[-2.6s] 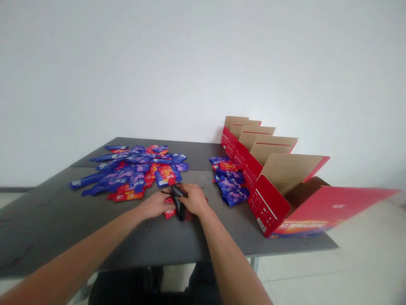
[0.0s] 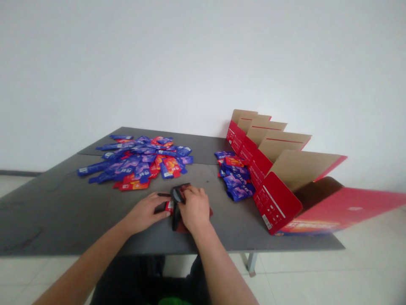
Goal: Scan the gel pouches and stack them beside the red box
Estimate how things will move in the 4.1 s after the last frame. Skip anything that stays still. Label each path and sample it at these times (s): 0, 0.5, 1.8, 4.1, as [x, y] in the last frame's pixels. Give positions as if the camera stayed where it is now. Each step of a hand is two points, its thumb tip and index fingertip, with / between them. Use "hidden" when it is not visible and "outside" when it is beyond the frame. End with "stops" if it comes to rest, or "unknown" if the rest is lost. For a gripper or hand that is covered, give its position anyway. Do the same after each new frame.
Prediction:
black and dark red handheld tool: [181, 207] [182, 206] [204, 206] [212, 220]
red gel pouch: [171, 207] [171, 206] [182, 206] hidden
right hand: [185, 199]/[184, 195] [186, 199]/[185, 194] [201, 199]/[200, 196] [214, 214]/[212, 210]

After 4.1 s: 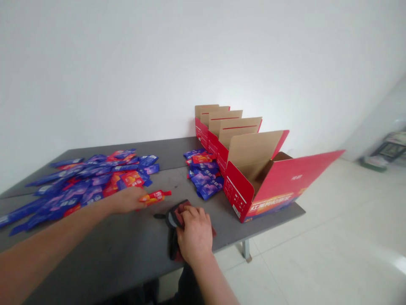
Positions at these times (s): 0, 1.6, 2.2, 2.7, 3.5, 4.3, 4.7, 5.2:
black and dark red handheld tool: [180, 228] [185, 228] [184, 229] [183, 228] [180, 228] [147, 248] [135, 248] [133, 249]
blue gel pouch: hidden hidden hidden [63, 191] [137, 251] [123, 247] [116, 250] [117, 250]
right hand: [180, 221]/[179, 217] [187, 225]/[184, 214] [187, 225]/[183, 215] [187, 226]/[182, 214] [183, 222]/[181, 213] [150, 240]/[147, 236] [132, 240]/[133, 232] [137, 238]/[135, 230]

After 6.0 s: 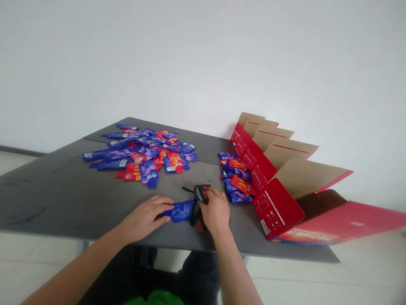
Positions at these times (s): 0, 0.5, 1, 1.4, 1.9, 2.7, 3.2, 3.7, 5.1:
black and dark red handheld tool: [202, 208] [198, 207] [186, 211] [205, 207] [200, 205] [211, 205] [217, 210] [203, 224] [216, 225]
blue gel pouch: [181, 211] [181, 210] [174, 213] [186, 209] [185, 209] [189, 208] [191, 207] [179, 210] [189, 212]
left hand: [169, 215]/[176, 208] [169, 214]/[174, 211] [168, 214]/[175, 211] [167, 213]/[173, 213] [167, 214]/[173, 213] [168, 214]/[174, 213] [167, 214]/[172, 213] [160, 219]/[169, 210] [167, 219]/[180, 207]
right hand: [202, 198]/[201, 194] [198, 200]/[198, 195] [190, 204]/[189, 199] [206, 197]/[205, 194] [201, 197]/[200, 193] [210, 198]/[208, 193] [217, 201]/[216, 198] [205, 214]/[202, 213] [221, 221]/[219, 213]

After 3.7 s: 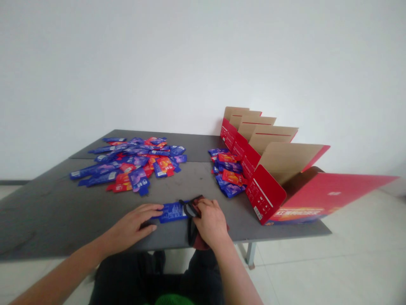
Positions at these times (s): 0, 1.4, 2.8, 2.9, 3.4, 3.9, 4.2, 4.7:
black and dark red handheld tool: [197, 221] [210, 220] [210, 221] [210, 222] [199, 213] [190, 220] [167, 221] [165, 216]
blue gel pouch: [173, 213] [182, 212] [186, 196] [187, 200] [180, 210] [167, 215] [152, 218] [150, 217]
left hand: [155, 224]/[163, 214] [161, 223]/[173, 209] [180, 191]/[176, 198] [182, 194]/[179, 198] [175, 207]/[178, 204] [141, 224]/[152, 209] [150, 221]/[154, 211] [150, 220]/[155, 211]
right hand: [198, 211]/[195, 212] [214, 215]/[212, 208] [215, 216]/[212, 208] [215, 217]/[212, 208] [201, 202]/[201, 199] [191, 209]/[191, 205] [166, 212]/[166, 206] [168, 206]/[168, 202]

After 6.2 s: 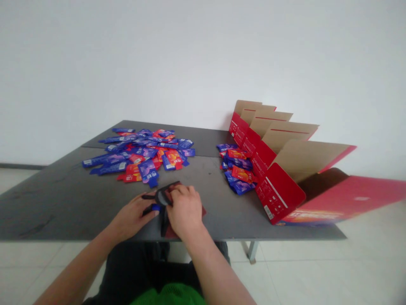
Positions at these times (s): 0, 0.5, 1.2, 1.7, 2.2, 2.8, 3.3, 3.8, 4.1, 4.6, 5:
black and dark red handheld tool: [169, 208] [169, 214] [197, 206] [198, 205] [201, 203] [208, 205] stops
blue gel pouch: [156, 208] [164, 207] [175, 206] [176, 206] [177, 205] [177, 205] [177, 206] [181, 205] [179, 205] [180, 206] [176, 202]
left hand: [159, 213]/[163, 205] [159, 213]/[163, 205] [160, 211]/[164, 204] [159, 211]/[164, 204] [159, 211]/[165, 203] [159, 211]/[164, 203] [155, 214]/[162, 204] [174, 214]/[182, 200] [175, 214]/[180, 199] [173, 215]/[180, 202] [173, 206]/[172, 202]
right hand: [173, 201]/[173, 196] [172, 205]/[172, 201] [197, 198]/[195, 196] [198, 197]/[197, 194] [201, 196]/[199, 193] [209, 199]/[208, 194] [212, 200]/[210, 195] [213, 202]/[210, 195] [212, 201]/[210, 195] stops

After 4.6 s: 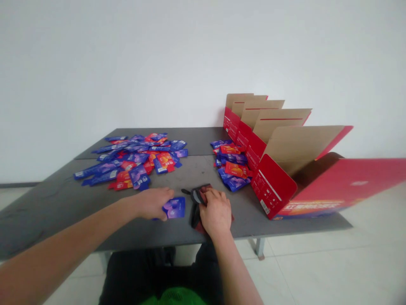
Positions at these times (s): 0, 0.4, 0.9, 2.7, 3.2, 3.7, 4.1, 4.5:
blue gel pouch: [172, 208] [166, 205] [165, 180] [235, 163] stops
blue gel pouch: hidden hidden hidden hidden [109, 158] [103, 159] [151, 188] [163, 204]
left hand: [164, 219]/[171, 204] [163, 209]/[162, 205] [165, 180]/[160, 180] [104, 175]/[99, 172] [106, 172]/[103, 170] [95, 166]/[99, 165] [137, 188]/[138, 192] [150, 208]/[159, 201]
right hand: [203, 199]/[202, 196] [202, 197]/[202, 196] [199, 202]/[200, 198] [207, 207]/[204, 196] [207, 207]/[203, 196] [206, 206]/[202, 195] [204, 203]/[201, 196] [200, 203]/[198, 195]

